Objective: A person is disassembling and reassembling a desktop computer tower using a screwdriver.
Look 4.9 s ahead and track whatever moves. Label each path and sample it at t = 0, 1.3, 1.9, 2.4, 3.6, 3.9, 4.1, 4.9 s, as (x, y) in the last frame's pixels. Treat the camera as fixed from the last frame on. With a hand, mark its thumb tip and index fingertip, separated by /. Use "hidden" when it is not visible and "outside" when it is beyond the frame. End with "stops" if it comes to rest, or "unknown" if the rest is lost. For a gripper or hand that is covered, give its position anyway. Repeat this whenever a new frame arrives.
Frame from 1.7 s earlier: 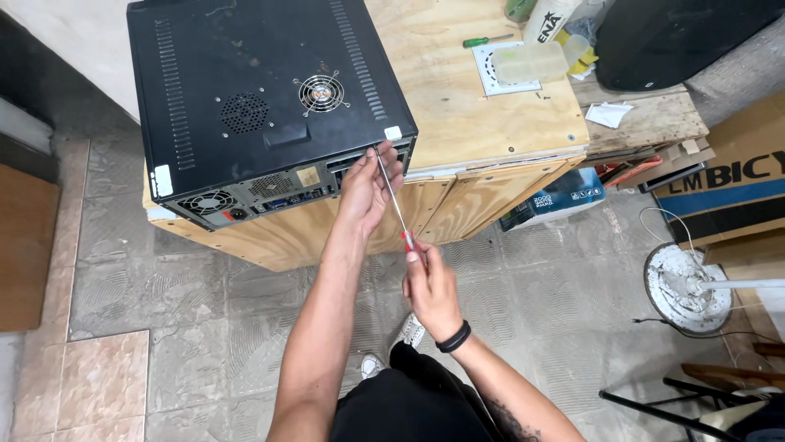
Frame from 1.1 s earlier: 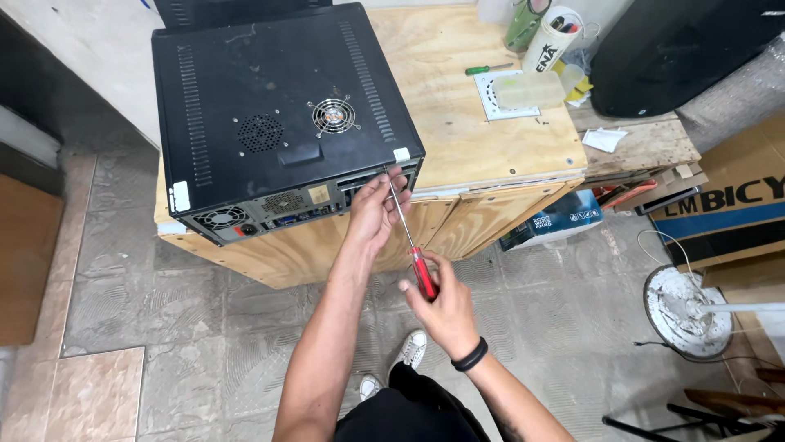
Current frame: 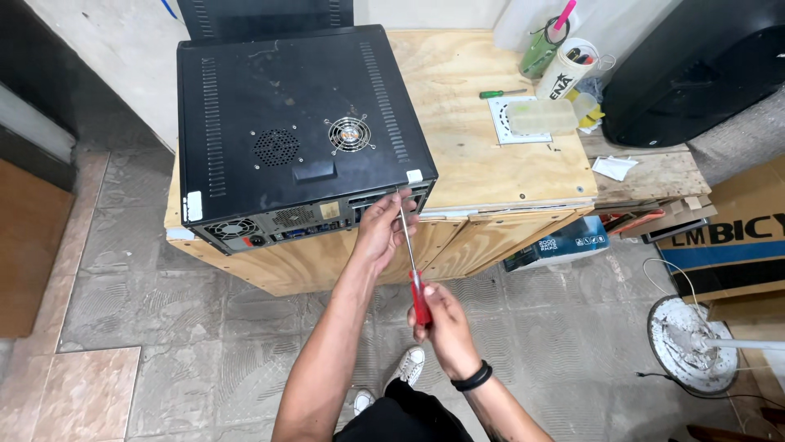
red-handled screwdriver: (413, 268) (426, 261) (426, 258) (430, 259) (571, 162) (557, 159) (557, 157) (567, 168)
right hand: (426, 290)/(419, 289) (437, 281)/(412, 291) (427, 287)/(437, 269) (435, 282)/(439, 268) (565, 163)/(564, 163) (555, 159)/(551, 157) (555, 158)/(557, 160) (544, 165)/(542, 161)

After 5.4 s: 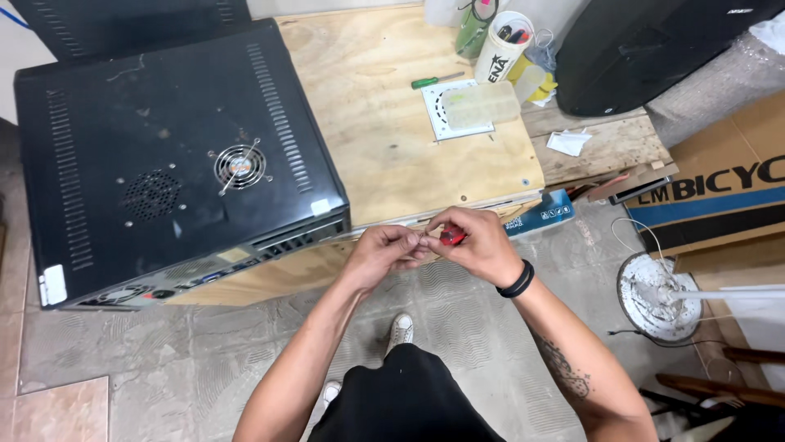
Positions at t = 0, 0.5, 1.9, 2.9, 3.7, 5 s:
red-handled screwdriver: (451, 233) (365, 307) outside (182, 396) (179, 380) (184, 373)
small screw: (422, 237) hidden (233, 428) (177, 278) (171, 269) (163, 264)
left hand: (419, 235)/(425, 238) (330, 315)/(337, 309) (233, 434)/(239, 421) (171, 283)/(184, 277) (167, 276)/(180, 268) (172, 283)/(185, 266)
right hand: (427, 241)/(427, 226) (353, 318)/(357, 302) outside (180, 436)/(194, 416) (186, 418)/(192, 399) (183, 408)/(194, 385)

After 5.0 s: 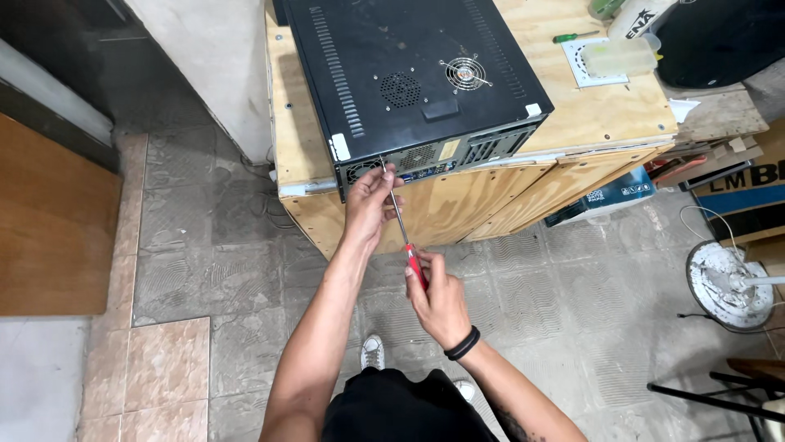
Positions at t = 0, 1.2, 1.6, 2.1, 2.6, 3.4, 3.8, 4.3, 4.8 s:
right hand: (409, 272)/(413, 258) (416, 268)/(406, 257) (410, 273)/(418, 251) (409, 275)/(420, 252) (413, 275)/(426, 250) (421, 261)/(399, 268) (423, 263)/(408, 261) (409, 261)/(411, 254) (408, 266)/(413, 255)

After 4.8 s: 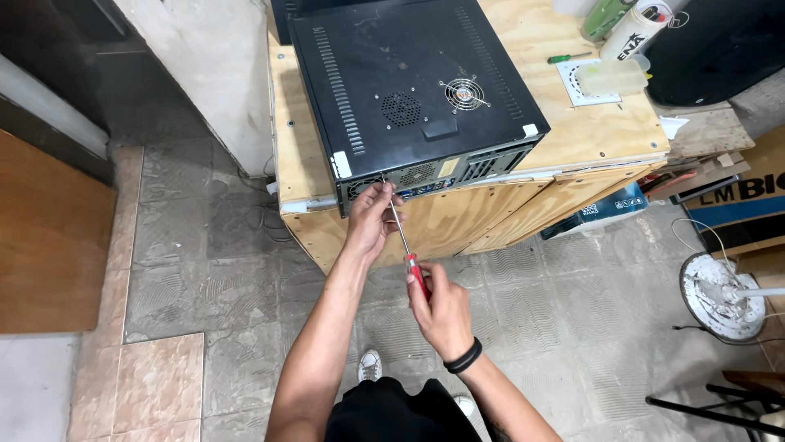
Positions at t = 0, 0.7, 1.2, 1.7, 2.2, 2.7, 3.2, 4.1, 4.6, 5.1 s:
red-handled screwdriver: (407, 252) (401, 253) (408, 250) (408, 246) (432, 271) (506, 292) (581, 285) (543, 123) (543, 126) (512, 170)
black computer tower: (415, 101) (415, 101) (415, 101) (415, 101) (415, 101) (415, 101) (415, 101) (415, 91) (409, 95) (401, 68)
left hand: (388, 186)/(394, 186) (386, 184)/(396, 183) (388, 187)/(400, 185) (384, 180)/(392, 183) (379, 173)/(395, 178) (391, 233)/(398, 239) (378, 373)/(371, 375) (304, 179)/(310, 163) (298, 185)/(312, 169) (388, 44)/outside
right hand: (411, 281)/(415, 269) (413, 275)/(409, 273) (418, 272)/(412, 272) (423, 265)/(402, 265) (452, 289)/(429, 291) (512, 312)/(512, 299) (571, 282)/(570, 290) (528, 117)/(530, 117) (522, 126)/(531, 141) (496, 147)/(500, 156)

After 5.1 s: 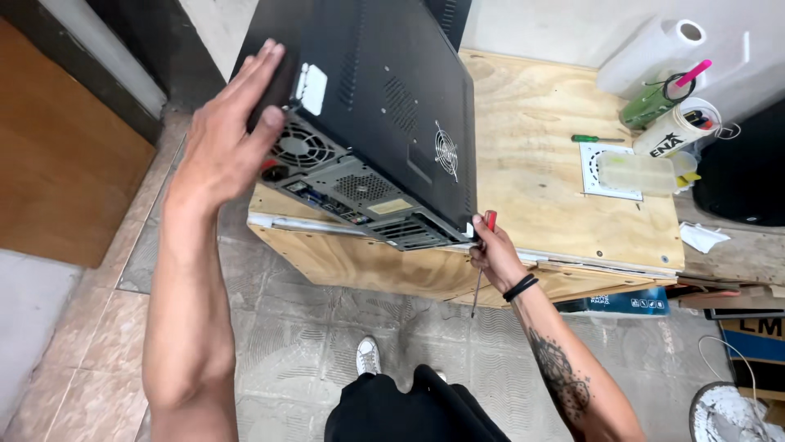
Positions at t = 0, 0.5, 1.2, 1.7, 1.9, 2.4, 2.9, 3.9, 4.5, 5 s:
red-handled screwdriver: (486, 246) (473, 269) (616, 189) (597, 131) (603, 127) (661, 257) (538, 282) (523, 296) (595, 221) (590, 202)
black computer tower: (362, 123) (440, 105) (460, 110) (458, 107) (463, 108) (497, 135) (429, 155) (414, 157) (416, 146) (416, 146)
left hand: (272, 116)/(281, 48) (520, 145)/(501, 65) (328, 208)/(316, 201) (367, 226)/(397, 238) (368, 223)/(398, 235) (339, 191)/(345, 199) (313, 191)/(297, 201) (307, 197)/(289, 201) (323, 377)/(307, 370) unknown
right hand: (474, 217)/(477, 227) (456, 247)/(454, 255) (568, 170)/(558, 167) (536, 119)/(561, 86) (543, 120)/(565, 87) (628, 213)/(618, 191) (533, 249)/(530, 253) (505, 245)/(504, 253) (584, 227)/(591, 215) (572, 205)/(578, 199)

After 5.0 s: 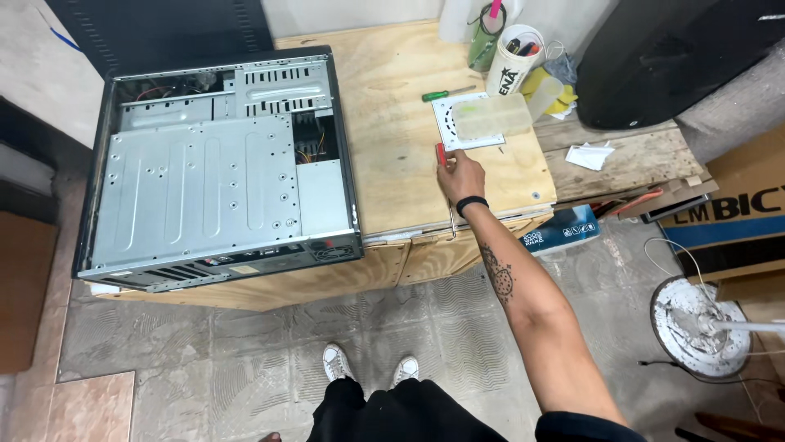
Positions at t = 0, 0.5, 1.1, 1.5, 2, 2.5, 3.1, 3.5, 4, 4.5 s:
red-handled screwdriver: (443, 162) (418, 173) stops
black side panel with slotted vents: (166, 32) (166, 32) (166, 32) outside outside outside (196, 199) (218, 218) (218, 217) (221, 207)
right hand: (440, 167)/(446, 158) (433, 130)/(438, 127) (288, 24)/(295, 20) (262, 31)/(279, 30) outside outside (359, 180)/(364, 161) (357, 208)/(366, 192) (358, 204)/(368, 192) (353, 200)/(366, 187)

